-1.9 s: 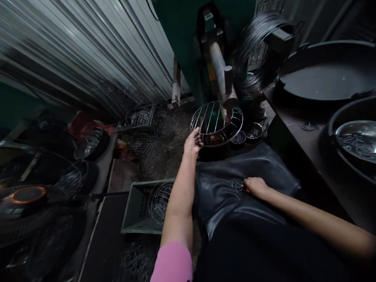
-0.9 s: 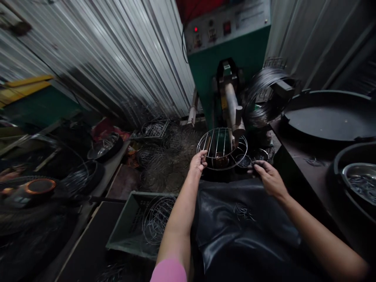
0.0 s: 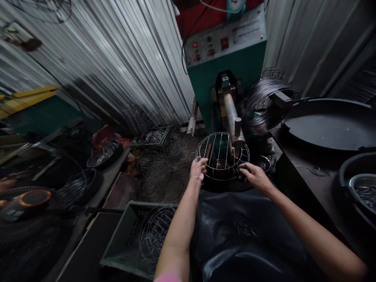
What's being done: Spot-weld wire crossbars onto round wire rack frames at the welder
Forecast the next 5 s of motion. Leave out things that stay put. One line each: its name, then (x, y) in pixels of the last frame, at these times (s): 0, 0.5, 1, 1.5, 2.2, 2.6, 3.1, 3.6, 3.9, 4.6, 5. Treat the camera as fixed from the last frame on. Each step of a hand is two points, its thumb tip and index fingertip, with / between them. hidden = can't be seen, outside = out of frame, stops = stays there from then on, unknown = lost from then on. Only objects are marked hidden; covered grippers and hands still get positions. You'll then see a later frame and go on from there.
bunch of short wire pieces: hidden hidden hidden hidden hidden (247, 230) (259, 228) (259, 224) (259, 222) (260, 217) (259, 213)
left hand: (208, 159)/(201, 159) (208, 157)/(201, 158) (209, 155)/(202, 158) (206, 154)/(204, 159) (197, 188)/(199, 187) (200, 189)/(200, 187) (201, 190)/(201, 186) (202, 190)/(201, 186) (202, 190)/(201, 186) (247, 207)/(248, 199) (259, 212)/(257, 209)
right hand: (239, 169)/(237, 169) (240, 166)/(238, 166) (240, 162)/(239, 164) (252, 177)/(251, 172) (255, 235)/(253, 232) (253, 235)/(251, 235) (264, 232)/(261, 232) (275, 222)/(274, 226) (272, 219)/(270, 220) (260, 214)/(261, 216) (256, 213)/(255, 214)

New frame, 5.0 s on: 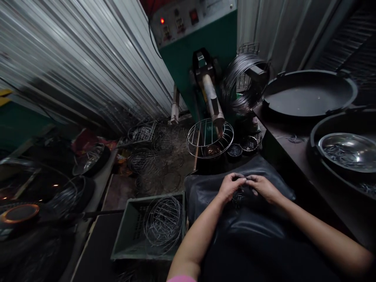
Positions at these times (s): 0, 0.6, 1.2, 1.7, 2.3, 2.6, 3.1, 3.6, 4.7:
bunch of short wire pieces: (246, 181) (246, 180) (248, 185) (257, 179) (260, 171) (254, 168) (224, 146) stops
left hand: (246, 180)/(245, 178) (245, 179)/(240, 180) (248, 181)/(245, 180) (186, 147)/(190, 150) (193, 137)/(190, 144) (192, 137)/(190, 144) (196, 138)/(192, 144) stops
right hand: (244, 181)/(244, 183) (248, 180)/(246, 182) (247, 186)/(246, 189) (257, 183)/(259, 186) (261, 178)/(257, 177) (252, 170)/(251, 172) (223, 146)/(222, 147) stops

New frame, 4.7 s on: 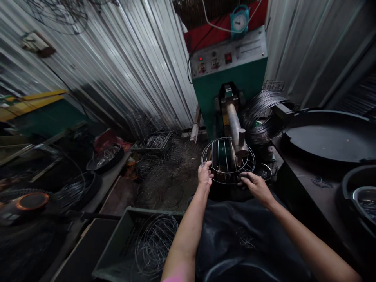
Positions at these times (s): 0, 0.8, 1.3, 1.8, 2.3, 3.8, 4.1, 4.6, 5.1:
bunch of short wire pieces: (241, 175) (241, 172) (267, 182) (276, 207) (274, 201) (252, 171) (243, 175) (243, 174) (243, 172)
right hand: (240, 177)/(239, 177) (241, 172)/(239, 172) (269, 186)/(263, 182) (278, 213)/(274, 207) (272, 199)/(270, 199) (250, 172)/(248, 171) (241, 177)/(240, 177) (243, 175)/(240, 175) (243, 172)/(240, 173)

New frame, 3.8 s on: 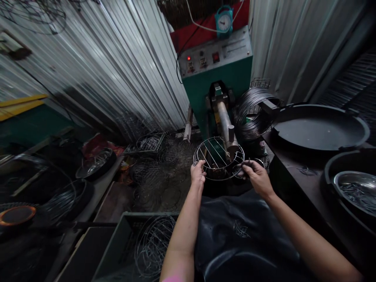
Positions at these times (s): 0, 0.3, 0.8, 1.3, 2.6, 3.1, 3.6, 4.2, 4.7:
bunch of short wire pieces: (243, 164) (236, 170) (235, 168) (235, 166) hidden hidden hidden hidden hidden
right hand: (241, 166)/(240, 165) (234, 171)/(233, 171) (235, 169)/(233, 170) (235, 167)/(233, 168) (273, 209)/(273, 207) (249, 173)/(245, 172) (235, 172)/(234, 171) (235, 169)/(233, 169) (233, 165)/(233, 166)

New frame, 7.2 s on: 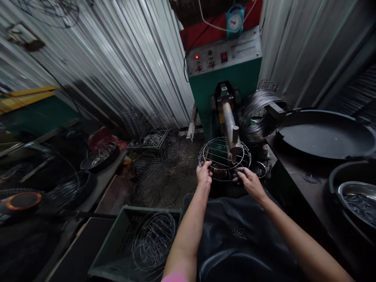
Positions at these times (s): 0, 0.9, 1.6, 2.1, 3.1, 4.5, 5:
round wire rack: (225, 159) (224, 160) (220, 167) (220, 167) (220, 165) hidden (223, 163)
left hand: (210, 161)/(205, 162) (202, 153)/(202, 158) (197, 171)/(200, 177) (199, 169)/(200, 174) (199, 165)/(200, 172) unknown
right hand: (236, 171)/(235, 171) (268, 190)/(265, 185) (252, 228)/(247, 225) (244, 229)/(244, 231) (261, 232)/(257, 232) (280, 213)/(278, 209) (246, 180)/(243, 178)

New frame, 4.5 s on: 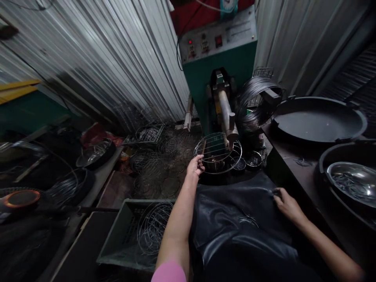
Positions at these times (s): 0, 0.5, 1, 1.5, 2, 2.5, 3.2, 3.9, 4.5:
right hand: (275, 194)/(273, 191) (243, 165)/(241, 163) (233, 162)/(231, 162) (234, 160)/(233, 161) (234, 162)/(233, 162) (235, 158)/(234, 159) (242, 155)/(239, 154) (231, 160)/(227, 158) (236, 160)/(231, 159)

